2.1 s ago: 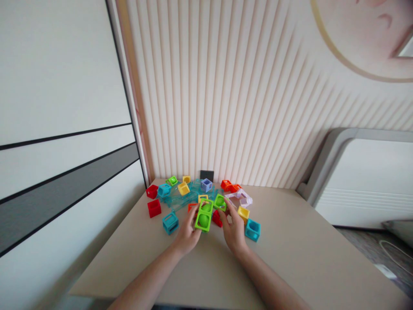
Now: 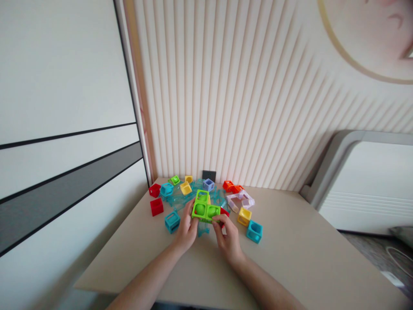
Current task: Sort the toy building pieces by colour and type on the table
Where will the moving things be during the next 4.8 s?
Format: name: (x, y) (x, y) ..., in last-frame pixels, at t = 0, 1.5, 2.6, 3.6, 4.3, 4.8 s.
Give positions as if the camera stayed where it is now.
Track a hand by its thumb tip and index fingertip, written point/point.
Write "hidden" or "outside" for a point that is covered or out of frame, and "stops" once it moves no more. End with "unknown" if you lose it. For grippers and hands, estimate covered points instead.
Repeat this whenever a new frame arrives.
joined pair of green cubes: (201, 205) (198, 206) (180, 199) (190, 202) (208, 198) (210, 201)
green hollow cube: (214, 213) (211, 214) (193, 206) (202, 210) (214, 214) (214, 219)
green hollow cube: (175, 180) (175, 180) (175, 180) (198, 172) (231, 205) (229, 211)
left hand: (198, 212)/(197, 198) (203, 220)/(194, 197) (179, 207)/(173, 198) (192, 208)/(185, 195) (207, 207)/(196, 187) (208, 211)/(208, 196)
right hand: (215, 222)/(212, 223) (211, 225)/(209, 226) (172, 179)/(173, 174) (200, 173)/(202, 174) (237, 201)/(233, 197) (228, 206)/(228, 204)

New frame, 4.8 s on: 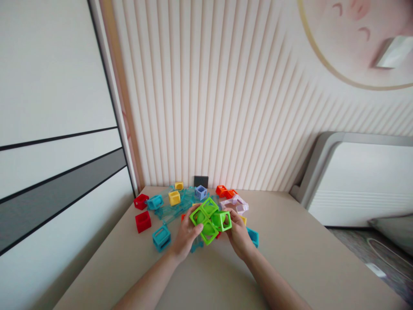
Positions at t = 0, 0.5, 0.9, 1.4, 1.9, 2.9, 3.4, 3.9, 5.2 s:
joined pair of green cubes: (203, 212) (203, 209) (204, 206) (202, 207) (199, 205) (193, 203) (199, 210) (197, 212) (204, 216)
green hollow cube: (208, 232) (210, 226) (206, 224) (203, 226) (201, 224) (196, 220) (199, 228) (199, 226) (203, 234)
green hollow cube: (223, 221) (219, 214) (218, 216) (216, 218) (216, 214) (210, 217) (212, 222) (211, 222) (216, 228)
left hand: (201, 224)/(200, 205) (202, 218)/(196, 203) (198, 213)/(191, 200) (203, 217)/(191, 198) (200, 214)/(191, 199) (196, 211)/(184, 197) (202, 219)/(189, 199) (204, 220)/(187, 197) (209, 230)/(194, 198)
right hand: (222, 216)/(223, 213) (221, 215)/(218, 205) (218, 217)/(216, 203) (214, 222)/(219, 210) (216, 222)/(213, 218) (214, 231)/(208, 217) (216, 228)/(211, 219) (213, 229)/(217, 205) (218, 221)/(220, 205)

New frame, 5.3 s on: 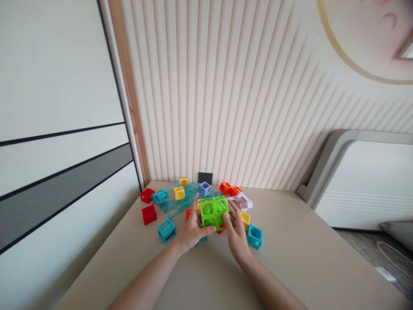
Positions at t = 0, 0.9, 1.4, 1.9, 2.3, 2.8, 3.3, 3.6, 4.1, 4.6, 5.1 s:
joined pair of green cubes: (212, 208) (213, 220) (214, 217) (218, 206) (219, 209) (220, 214) (215, 209) (214, 209) (214, 207) (216, 208) (230, 197)
green hollow cube: (208, 222) (218, 240) (217, 235) (209, 221) (212, 226) (211, 234) (210, 228) (208, 228) (209, 223) (211, 224) (223, 210)
green hollow cube: (221, 220) (230, 230) (229, 226) (224, 223) (228, 226) (228, 235) (226, 227) (221, 226) (218, 223) (217, 225) (228, 213)
left hand: (214, 226)/(196, 195) (219, 229)/(217, 213) (217, 223)/(214, 210) (212, 221)/(208, 200) (221, 237)/(207, 201) (221, 246)/(206, 203) (215, 231)/(200, 201) (211, 224)/(205, 205) (210, 225)/(204, 204) (209, 225)/(209, 206) (210, 224)/(210, 205)
right hand: (226, 214)/(228, 200) (227, 218)/(221, 211) (227, 214)/(225, 203) (219, 223)/(232, 197) (228, 219)/(233, 200) (228, 232)/(233, 207) (225, 223)/(229, 204) (217, 222)/(221, 206) (219, 221)/(222, 206) (216, 223)/(217, 203) (231, 209)/(234, 192)

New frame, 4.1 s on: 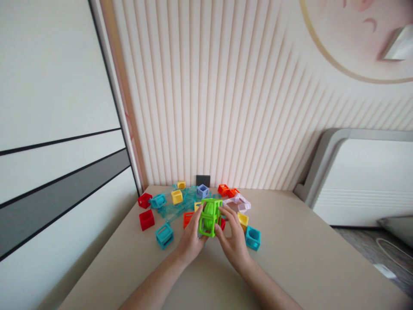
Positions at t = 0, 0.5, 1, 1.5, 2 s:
joined pair of green cubes: (211, 209) (213, 210) (226, 199) (270, 185) (266, 184)
green hollow cube: (206, 226) (208, 227) (219, 212) (264, 190) (260, 189)
green hollow cube: (215, 226) (213, 227) (224, 215) (275, 192) (270, 189)
left hand: (207, 227)/(200, 206) (207, 228)/(205, 208) (208, 227)/(206, 208) (211, 233)/(217, 216) (211, 234)/(218, 218)
right hand: (216, 223)/(218, 208) (213, 225)/(214, 205) (227, 211)/(230, 194) (269, 192)/(269, 185) (267, 194)/(262, 184)

